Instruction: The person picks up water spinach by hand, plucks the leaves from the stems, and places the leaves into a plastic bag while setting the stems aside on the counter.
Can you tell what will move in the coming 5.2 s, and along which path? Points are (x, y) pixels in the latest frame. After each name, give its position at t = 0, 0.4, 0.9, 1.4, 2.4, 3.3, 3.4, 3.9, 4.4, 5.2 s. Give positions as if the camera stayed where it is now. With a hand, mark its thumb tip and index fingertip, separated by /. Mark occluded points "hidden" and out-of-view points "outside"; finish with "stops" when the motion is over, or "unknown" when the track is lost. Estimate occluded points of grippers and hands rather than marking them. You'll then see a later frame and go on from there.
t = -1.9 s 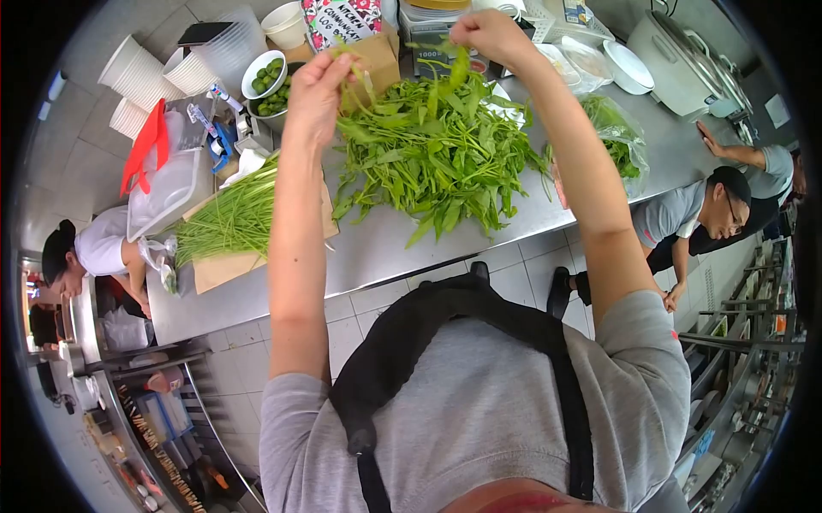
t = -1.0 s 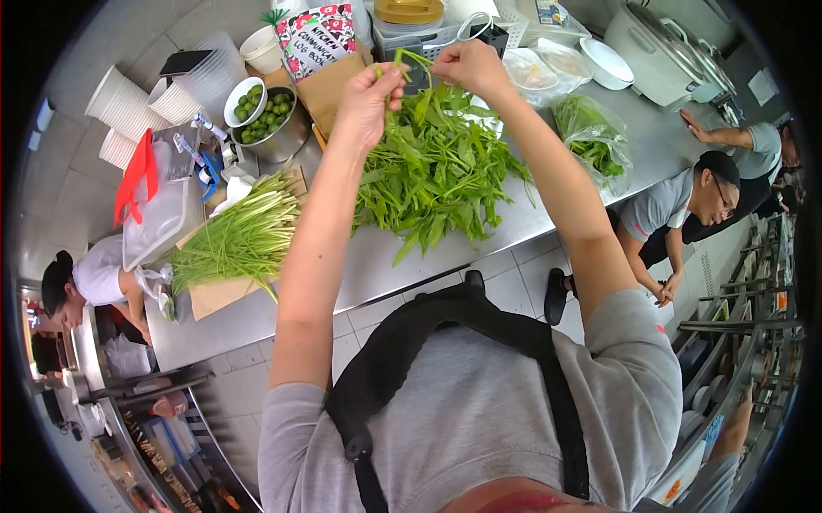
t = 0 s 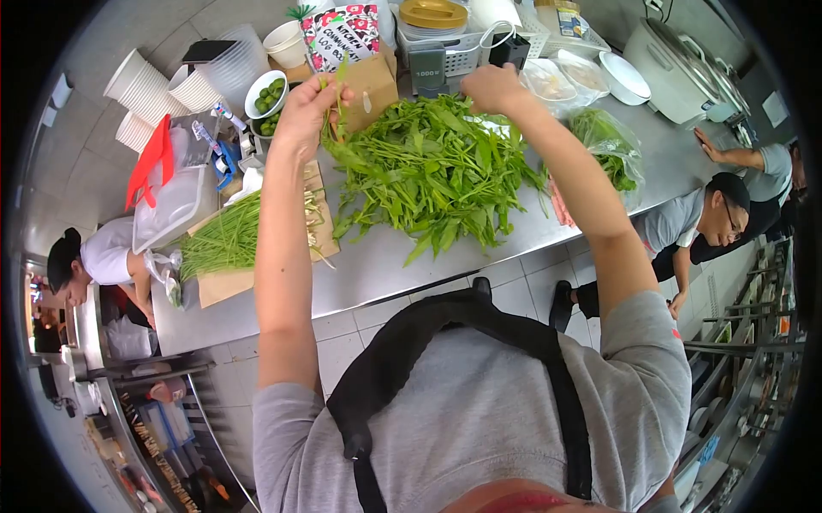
bunch of water spinach stalks: (337, 113) (315, 127) (392, 97) (384, 107) (381, 107) (366, 109) (365, 108) (382, 112) (367, 114) (360, 121)
left hand: (344, 83)/(350, 87) (313, 100)/(321, 94) (397, 76)/(397, 79) (391, 88)/(390, 92) (365, 84)/(370, 84) (337, 96)/(349, 94) (338, 92)/(348, 90) (360, 89)/(365, 88) (329, 92)/(337, 91) (323, 102)/(334, 98)
right hand: (477, 94)/(474, 91) (428, 84)/(427, 83) (414, 104)/(415, 98) (448, 66)/(449, 61) (419, 100)/(422, 98) (408, 129)/(410, 117) (403, 126)/(405, 112) (402, 106)/(403, 105) (413, 123)/(409, 112) (405, 105)/(410, 100)

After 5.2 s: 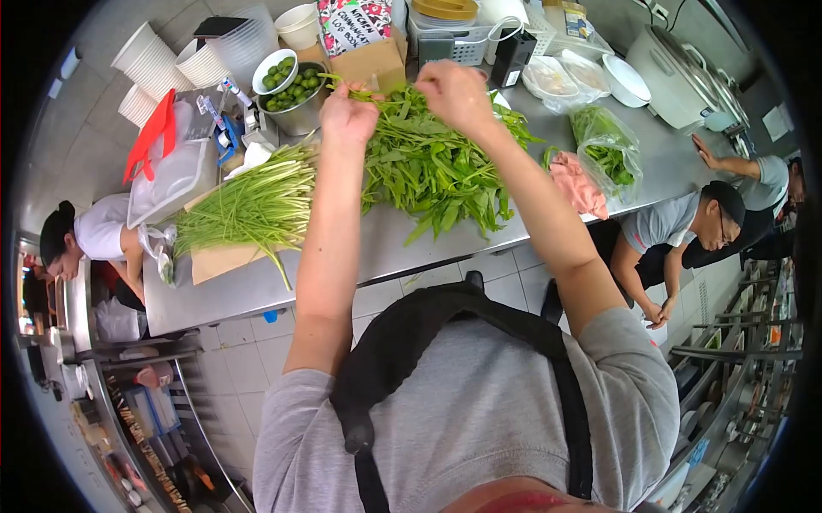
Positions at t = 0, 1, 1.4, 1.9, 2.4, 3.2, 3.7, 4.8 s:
bunch of water spinach stalks: (370, 99) (335, 123) (414, 76) (400, 81) (373, 64) (384, 68) (369, 87) (377, 113)
left hand: (335, 78)/(346, 75) (329, 93)/(336, 89) (428, 54)/(428, 58) (406, 62)/(408, 63) (376, 33)/(386, 30) (386, 43)/(398, 45) (366, 54)/(378, 55) (384, 96)/(387, 96)
right hand: (418, 83)/(422, 79) (435, 45)/(427, 43) (428, 43)/(425, 46) (429, 92)/(426, 88) (445, 59)/(445, 50) (427, 82)/(420, 69) (449, 62)/(447, 58) (407, 82)/(407, 84)

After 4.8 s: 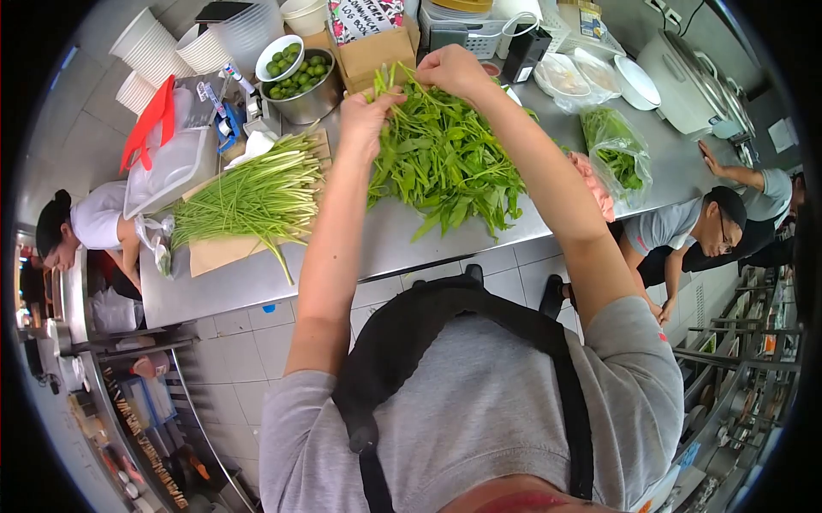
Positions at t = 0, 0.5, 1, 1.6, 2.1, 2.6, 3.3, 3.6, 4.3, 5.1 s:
bunch of water spinach stalks: (388, 105) (399, 98) (386, 97) (341, 113) (360, 128) (395, 109) (314, 140) (381, 155) (421, 59) (404, 87)
left hand: (396, 88)/(400, 88) (418, 74)/(417, 75) (397, 71)/(396, 74) (352, 77)/(351, 76) (372, 94)/(372, 93) (408, 82)/(405, 84) (308, 103)/(317, 100) (393, 135)/(398, 137) (442, 33)/(438, 28) (420, 62)/(424, 62)
right hand: (420, 74)/(420, 76) (435, 36)/(434, 34) (416, 78)/(415, 75) (484, 70)/(481, 69) (432, 89)/(429, 88) (473, 54)/(468, 51) (425, 129)/(414, 124) (491, 13)/(488, 19) (456, 11)/(458, 6) (439, 54)/(442, 50)

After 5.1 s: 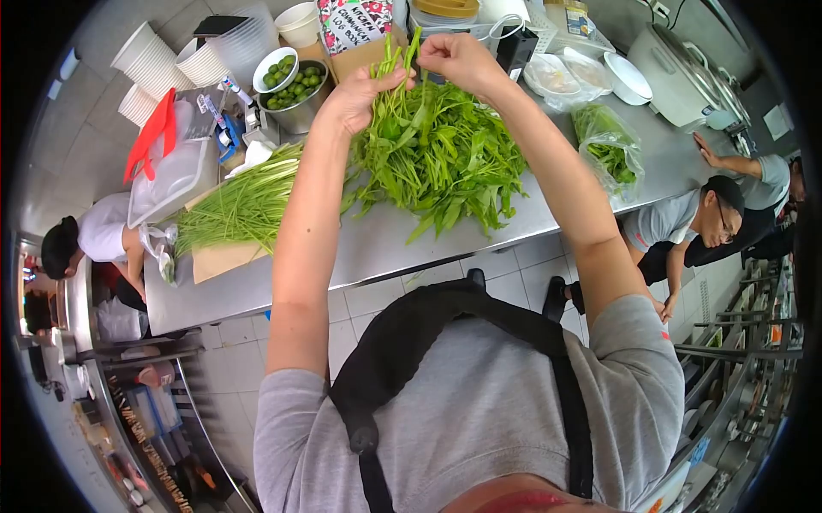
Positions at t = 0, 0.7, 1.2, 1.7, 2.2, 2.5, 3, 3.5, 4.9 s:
bunch of water spinach stalks: (392, 92) (356, 107) (370, 109) (330, 131) (366, 159) (358, 139) (381, 73) (375, 83) (347, 120)
left hand: (404, 67)/(410, 68) (347, 61)/(353, 61) (359, 67)/(363, 70) (316, 92)/(329, 88) (380, 145)/(384, 148) (368, 103)/(372, 107) (402, 39)/(398, 36) (385, 42)/(386, 44) (358, 83)/(364, 85)
right hand: (423, 59)/(426, 56) (405, 114)/(406, 108) (416, 82)/(415, 82) (417, 136)/(413, 138) (437, 63)/(438, 63) (464, 23)/(467, 27) (407, 48)/(411, 45) (397, 52)/(396, 50) (469, 7)/(468, 9)

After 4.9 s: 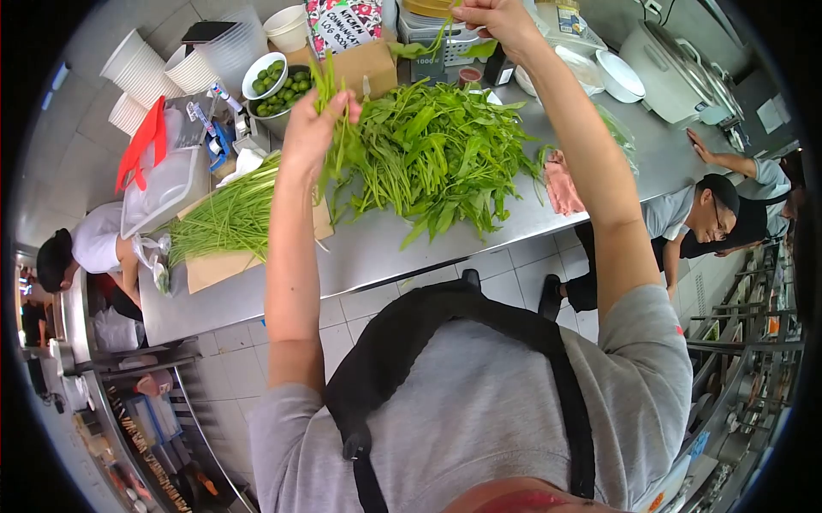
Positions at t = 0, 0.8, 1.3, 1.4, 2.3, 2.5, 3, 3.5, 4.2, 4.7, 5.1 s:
bunch of water spinach stalks: (337, 128) (356, 89) (312, 114) (307, 118) (368, 91) (365, 88) (333, 99) (337, 91) (289, 147) (320, 157) (359, 103)
left hand: (347, 89)/(353, 91) (375, 48)/(371, 39) (305, 62)/(300, 58) (292, 68)/(291, 65) (386, 57)/(384, 51) (380, 57)/(378, 51) (348, 63)/(344, 60) (337, 53)/(336, 53) (256, 102)/(255, 102) (316, 114)/(318, 116) (383, 60)/(382, 59)
right hand: (460, 8)/(459, 11) (375, 62)/(381, 60) (442, 60)/(431, 48) (430, 70)/(419, 56) (394, 43)/(392, 34) (395, 54)/(398, 47) (438, 63)/(431, 55) (379, 79)/(379, 76) (395, 177)/(396, 177) (436, 48)/(434, 46) (411, 58)/(412, 57)

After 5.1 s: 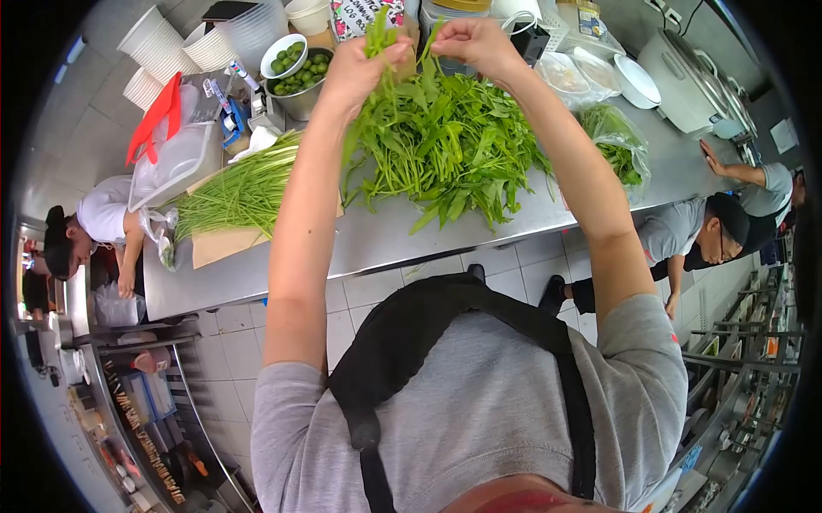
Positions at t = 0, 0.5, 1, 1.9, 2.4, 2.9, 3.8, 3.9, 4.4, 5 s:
bunch of water spinach stalks: (379, 83) (384, 87) (392, 77) (304, 127) (361, 117) (389, 76) (390, 74) (376, 75) (326, 77) (330, 84)
left hand: (406, 43)/(405, 42) (401, 63)/(391, 61) (411, 50)/(401, 49) (298, 79)/(309, 84) (373, 77)/(380, 71) (406, 42)/(405, 43) (419, 56)/(410, 51) (398, 54)/(391, 53) (309, 41)/(317, 38) (311, 50)/(324, 46)
right hand: (433, 44)/(435, 43) (440, 38)/(442, 38) (415, 56)/(415, 51) (393, 145)/(389, 147) (429, 36)/(432, 28) (415, 47)/(414, 42) (436, 12)/(434, 15) (452, 10)/(449, 6) (435, 105)/(427, 98) (388, 58)/(390, 51)

